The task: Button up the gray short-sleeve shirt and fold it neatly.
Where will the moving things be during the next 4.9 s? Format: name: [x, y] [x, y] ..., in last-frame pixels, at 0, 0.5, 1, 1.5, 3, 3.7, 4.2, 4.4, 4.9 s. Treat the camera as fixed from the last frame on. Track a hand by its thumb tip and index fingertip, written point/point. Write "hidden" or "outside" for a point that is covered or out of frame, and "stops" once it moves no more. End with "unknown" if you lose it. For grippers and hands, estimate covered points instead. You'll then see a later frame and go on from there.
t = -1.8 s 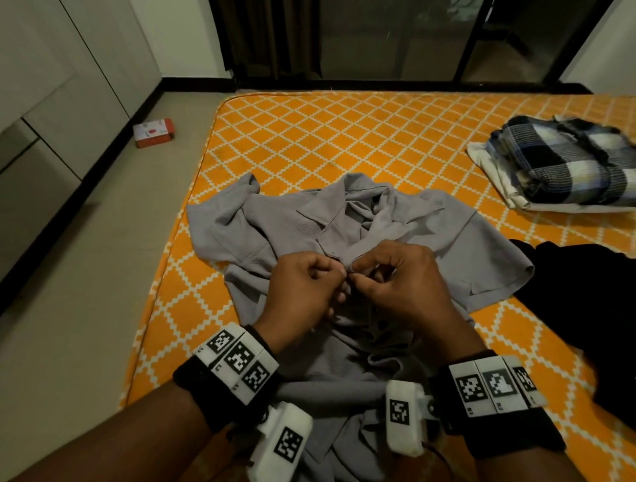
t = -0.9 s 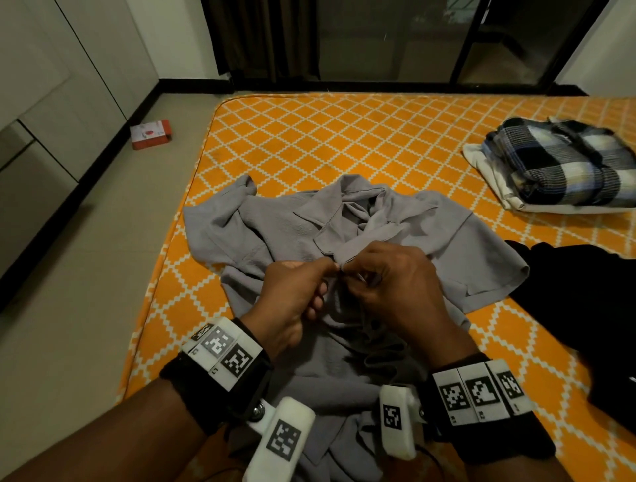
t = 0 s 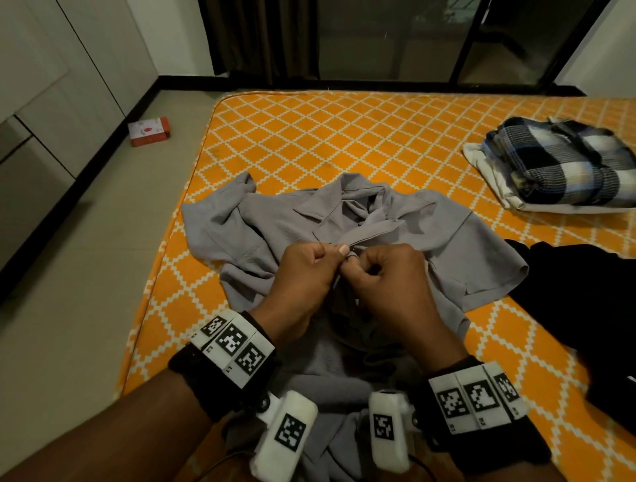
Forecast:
gray short-sleeve button-up shirt: [340, 321] [357, 326] [352, 324] [350, 323] [354, 321] [343, 324] stops
left hand: [342, 245]/[354, 265] [360, 314]/[365, 323] [336, 266]/[332, 283] [343, 273]/[343, 271] [325, 277]/[324, 268] [342, 270]/[339, 274] [333, 266]/[336, 260] [336, 264]/[339, 256] [341, 264]/[342, 261]
right hand: [349, 256]/[358, 286] [377, 262]/[395, 289] [375, 241]/[382, 276] [379, 247]/[397, 251] [358, 255]/[361, 254] [347, 277]/[348, 262] [357, 259]/[354, 254] [360, 257]/[359, 253] [356, 262]/[361, 256]

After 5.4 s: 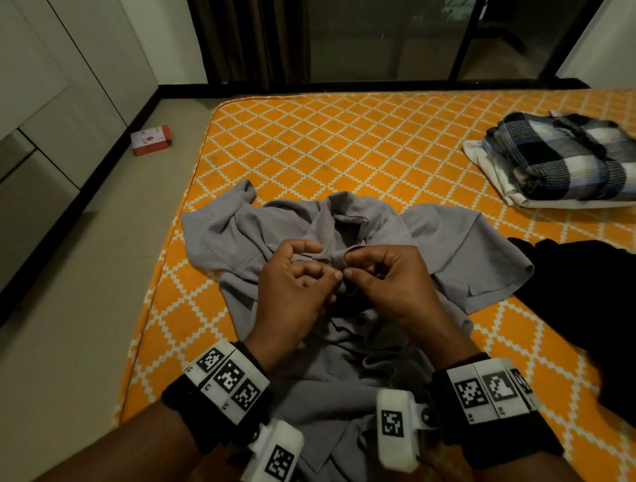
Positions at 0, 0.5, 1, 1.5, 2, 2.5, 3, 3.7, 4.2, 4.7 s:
left hand: [335, 271]/[320, 252] [341, 270]/[314, 243] [336, 272]/[319, 252] [341, 265]/[319, 243] [326, 271]/[314, 249] [335, 274]/[314, 245] [343, 274]/[317, 242] [340, 276]/[323, 247] [335, 245]/[313, 250] [271, 219]/[280, 212]
right hand: [345, 269]/[343, 256] [353, 273]/[352, 260] [345, 285]/[349, 269] [339, 283]/[337, 270] [336, 280]/[343, 237] [349, 272]/[358, 252] [353, 269]/[364, 251] [367, 287]/[363, 270] [391, 241]/[408, 240] [431, 245]/[421, 227]

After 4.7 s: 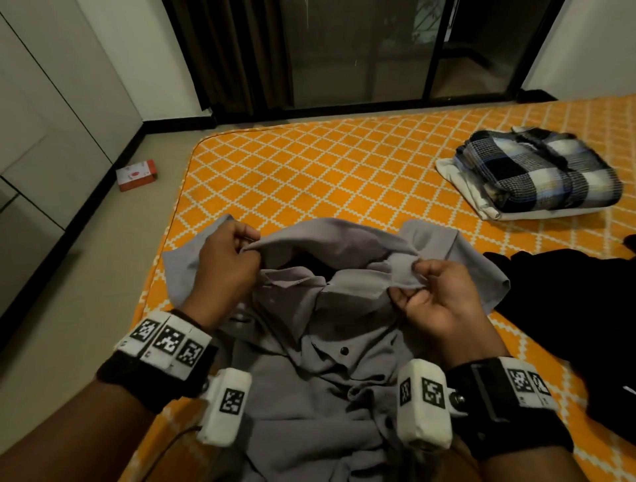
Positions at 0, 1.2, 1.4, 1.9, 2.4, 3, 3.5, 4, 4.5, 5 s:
gray short-sleeve button-up shirt: [333, 353] [328, 366] [329, 367] [326, 369] [316, 360] hidden hidden hidden hidden hidden
left hand: [248, 254]/[257, 247] [290, 288]/[282, 290] [285, 312]/[279, 284] [246, 249]/[254, 231] [238, 231]/[243, 198] unknown
right hand: [408, 268]/[397, 250] [362, 274]/[359, 290] [359, 302]/[363, 280] [397, 242]/[401, 240] [418, 207]/[412, 173] unknown

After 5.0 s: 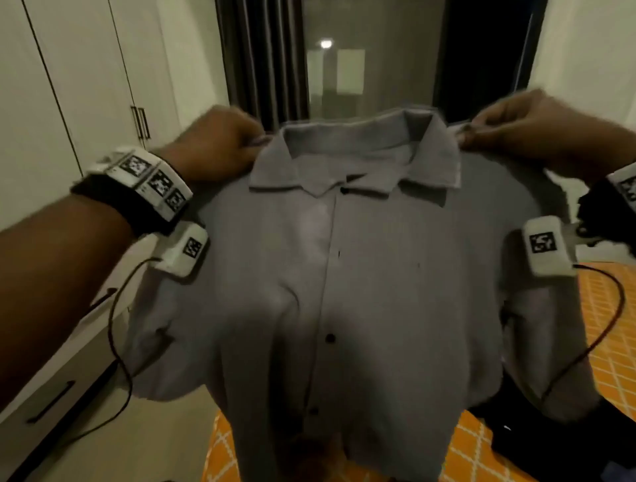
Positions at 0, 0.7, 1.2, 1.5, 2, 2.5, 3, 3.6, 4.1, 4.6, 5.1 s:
gray short-sleeve button-up shirt: [350, 313] [334, 434] [327, 433] [329, 434] [330, 436] [330, 433] [327, 429] stops
left hand: [276, 142]/[248, 162] [292, 345]/[291, 336] [315, 395]/[318, 390] [312, 395]/[320, 394] [322, 393]/[321, 396] [321, 385]/[320, 393] [319, 379]/[317, 383] [320, 382]/[320, 385] [320, 378]/[318, 392] stops
right hand: [458, 136]/[466, 145] [342, 355]/[347, 354] [317, 396]/[330, 394] [313, 399]/[328, 392] [325, 395]/[331, 397] [322, 391]/[324, 388] [320, 383]/[322, 384] [323, 385]/[322, 378] [321, 379]/[324, 378] stops

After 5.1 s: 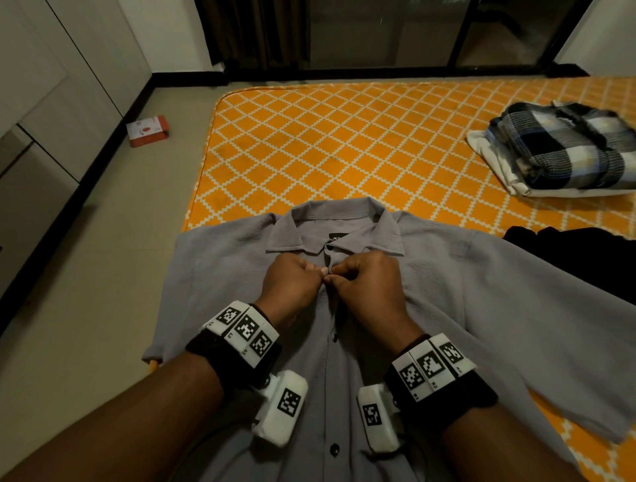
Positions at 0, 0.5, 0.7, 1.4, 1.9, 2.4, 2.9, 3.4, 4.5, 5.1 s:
gray short-sleeve button-up shirt: [339, 341] [338, 340] [338, 337] [341, 335] [368, 337] [362, 363] [306, 347] hidden hidden hidden
left hand: [325, 264]/[325, 283] [323, 271]/[321, 274] [325, 265]/[325, 270] [311, 270]/[308, 268] [410, 262]/[397, 270] [363, 206]/[370, 212] unknown
right hand: [325, 273]/[326, 271] [327, 275]/[325, 279] [327, 267]/[331, 275] [347, 266]/[345, 266] [443, 238]/[455, 237] [453, 204]/[437, 200] [379, 84]/[365, 22] unknown

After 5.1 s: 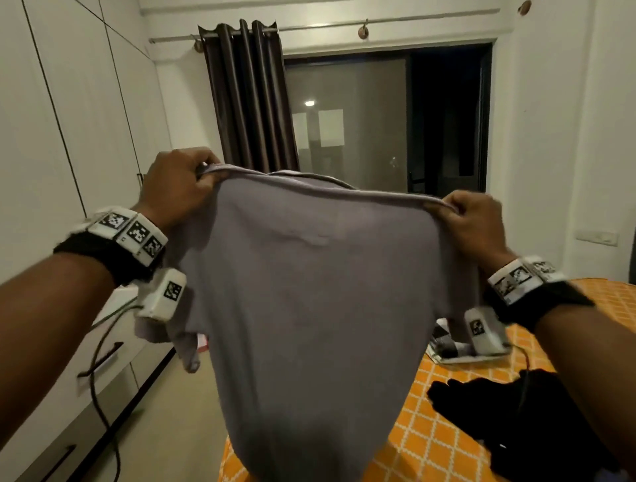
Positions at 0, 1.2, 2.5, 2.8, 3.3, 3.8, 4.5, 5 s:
gray short-sleeve button-up shirt: [318, 323] [351, 383] [348, 404] [349, 422] [353, 421] [355, 418] [350, 410] [350, 410]
left hand: [227, 168]/[220, 172] [278, 296]/[275, 291] [279, 429]/[268, 452] outside outside outside outside/[298, 468] [290, 397]/[271, 388]
right hand: [429, 199]/[442, 217] [388, 280]/[398, 282] [417, 431]/[442, 427] [423, 434]/[433, 428] [440, 466]/[460, 460] [469, 463]/[476, 469] outside/[453, 476] [335, 394]/[348, 391]

